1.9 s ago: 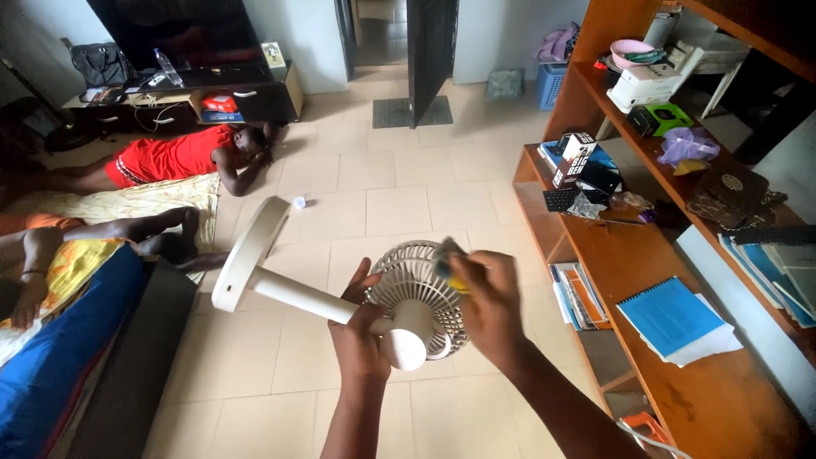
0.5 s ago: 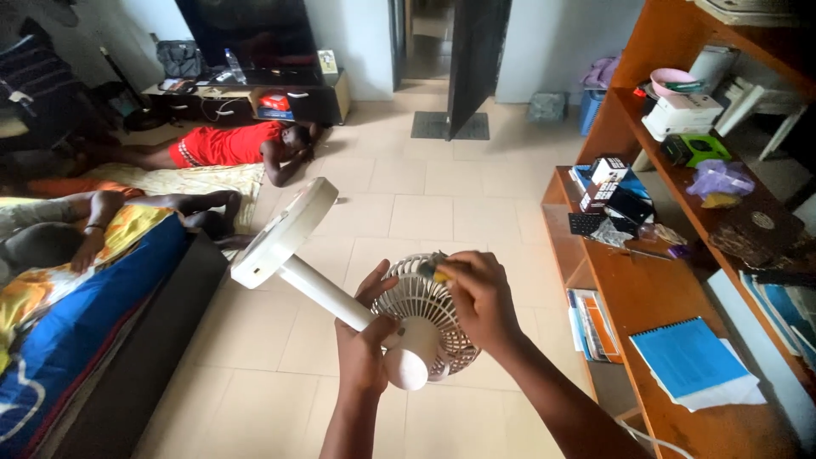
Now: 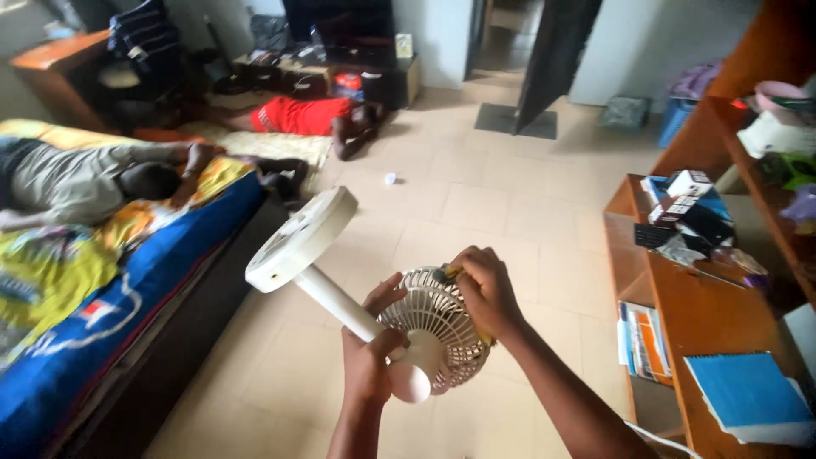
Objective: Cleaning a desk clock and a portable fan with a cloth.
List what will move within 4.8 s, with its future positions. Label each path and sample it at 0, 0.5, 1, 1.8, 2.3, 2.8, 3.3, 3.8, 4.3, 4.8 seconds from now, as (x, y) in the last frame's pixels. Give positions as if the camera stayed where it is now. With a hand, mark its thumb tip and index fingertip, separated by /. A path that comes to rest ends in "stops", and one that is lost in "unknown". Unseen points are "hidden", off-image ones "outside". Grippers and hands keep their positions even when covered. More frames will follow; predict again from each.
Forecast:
white portable fan: (389, 335) (346, 395) (317, 442) (350, 432) (381, 434) (391, 445) (394, 433) (387, 427) stops
yellow and blue patterned cloth: (449, 275) (411, 320) (374, 373) (388, 361) (412, 368) (416, 337) (411, 328) (402, 337) (401, 346) (410, 353)
left hand: (399, 339)/(395, 279) (359, 402)/(354, 327) (331, 449)/(331, 376) (368, 443)/(351, 361) (404, 448)/(371, 358) outside/(380, 363) (416, 452)/(385, 354) (410, 447)/(369, 343) (409, 436)/(363, 346) (409, 436)/(364, 346)
right hand: (460, 278)/(452, 274) (422, 319)/(412, 318) (388, 375)/(366, 373) (386, 366)/(380, 364) (417, 371)/(409, 365) (410, 339)/(400, 337) (401, 332)/(394, 328) (403, 348)/(390, 346) (386, 379)/(384, 363) (388, 379)/(386, 365)

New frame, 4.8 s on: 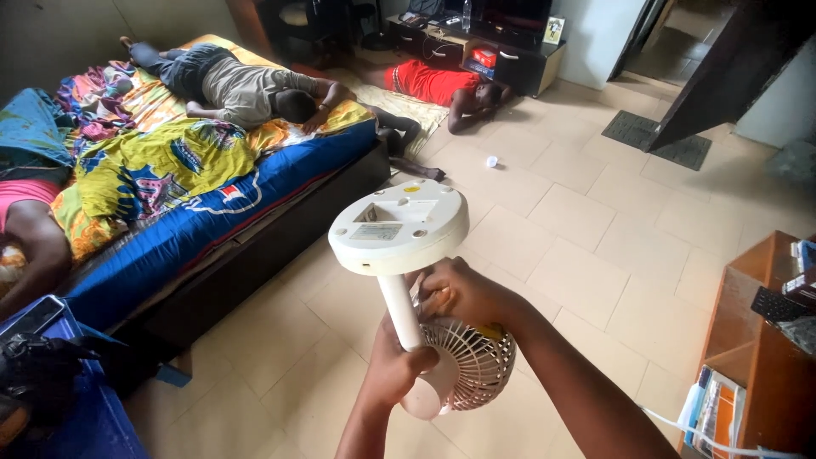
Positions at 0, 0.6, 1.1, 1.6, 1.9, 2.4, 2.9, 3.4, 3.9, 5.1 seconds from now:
white portable fan: (413, 340) (413, 346) (413, 341) (410, 350) (423, 363) (425, 374) (401, 377) (350, 389) (317, 428) (315, 451)
yellow and blue patterned cloth: (454, 301) (449, 312) (426, 299) (469, 288) (467, 270) (480, 284) (495, 301) (408, 405) hidden (295, 458)
left hand: (429, 360)/(417, 275) (428, 363)/(421, 286) (430, 359)/(411, 272) (422, 368)/(420, 279) (406, 363)/(412, 282) (387, 364)/(384, 298) (362, 377)/(348, 309) (327, 394)/(295, 346) (320, 415)/(311, 387) outside
right hand: (427, 315)/(430, 302) (430, 309)/(429, 308) (438, 303)/(427, 297) (464, 276)/(439, 278) (497, 272)/(449, 264) (511, 274)/(456, 254) (511, 343)/(460, 273) (427, 403)/(409, 379) (360, 439)/(349, 420) outside/(277, 436)

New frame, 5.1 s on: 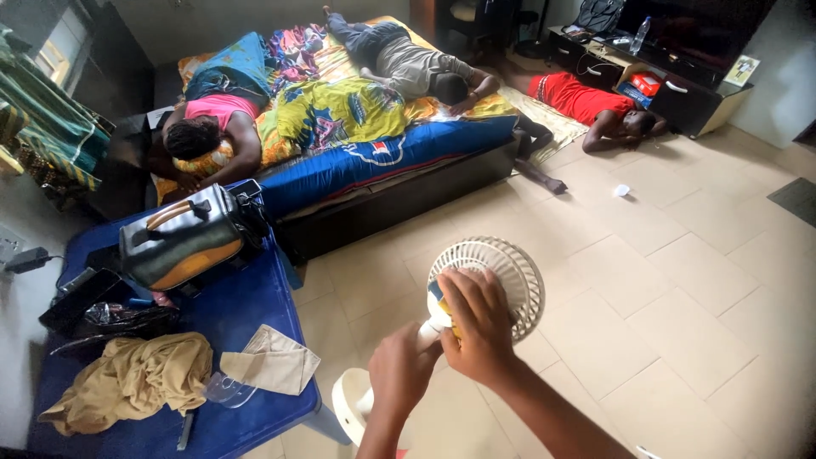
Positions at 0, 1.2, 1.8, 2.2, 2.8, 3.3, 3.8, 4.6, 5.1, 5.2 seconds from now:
white portable fan: (437, 321) (415, 300) (438, 308) (450, 317) (451, 313) (460, 315) (477, 321) (491, 303) (480, 310) (478, 313)
yellow and blue patterned cloth: (442, 303) (496, 272) (495, 273) (528, 248) (512, 255) (499, 258) (529, 232) (564, 223) (552, 228) (569, 232)
left hand: (445, 340)/(425, 342) (431, 338)/(416, 353) (468, 347)/(450, 348) (473, 356)/(461, 365) (470, 348)/(459, 349) (474, 352)/(461, 346) (488, 358)/(471, 345) (519, 339)/(507, 341) (518, 347)/(508, 359) (515, 348)/(505, 362)
right hand: (446, 324)/(440, 280) (494, 277)/(495, 262) (501, 295)/(509, 255) (528, 235)/(518, 209) (517, 256)/(510, 228) (506, 270)/(502, 237) (518, 198)/(508, 212) (555, 255)/(575, 211) (568, 232)/(544, 225) (583, 250)/(563, 221)

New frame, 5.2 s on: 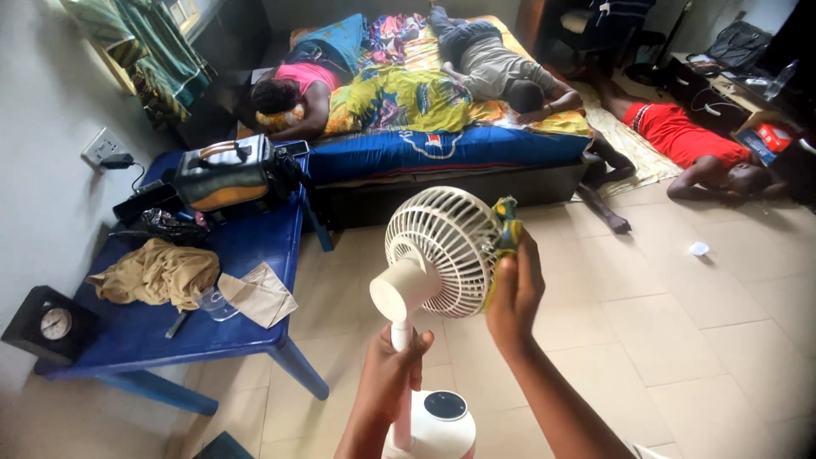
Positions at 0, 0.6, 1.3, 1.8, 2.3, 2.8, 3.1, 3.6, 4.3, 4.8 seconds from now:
white portable fan: (408, 291) (340, 301) (239, 296) (208, 294) (222, 304) (253, 286) (249, 269) (286, 260) (328, 264) (324, 256)
yellow and blue patterned cloth: (505, 235) (434, 275) (341, 326) (291, 395) (272, 436) (287, 416) (319, 402) (335, 321) (407, 326) (482, 270)
left hand: (429, 332)/(419, 343) (365, 345)/(358, 358) (269, 333)/(267, 343) (241, 335)/(244, 345) (247, 348)/(248, 358) (283, 326)/(279, 335) (287, 303)/(282, 307) (322, 289)/(320, 279) (379, 287)/(368, 288) (381, 265)/(364, 268)
right hand: (509, 255)/(507, 224) (401, 302)/(421, 286) (349, 347)/(340, 324) (285, 383)/(271, 354) (263, 406)/(261, 401) (266, 452)/(277, 385) (315, 421)/(316, 404) (336, 368)/(339, 315) (407, 343)/(409, 319) (482, 289)/(486, 267)

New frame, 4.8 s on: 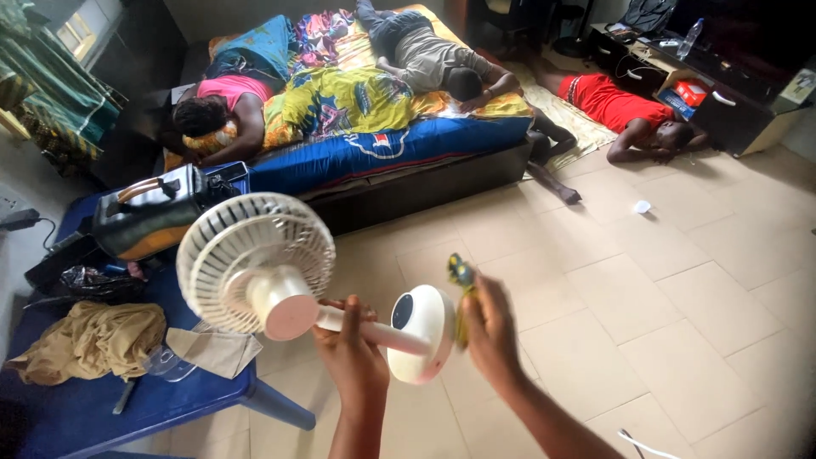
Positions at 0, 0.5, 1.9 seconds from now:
white portable fan: (291, 303) (307, 291) (200, 361)
yellow and blue patterned cloth: (460, 283) (426, 309) (368, 403)
left hand: (355, 301)/(337, 307) (375, 308)/(356, 307) (233, 355)/(247, 371)
right hand: (464, 303)/(464, 279) (444, 296)/(431, 291) (379, 357)/(361, 370)

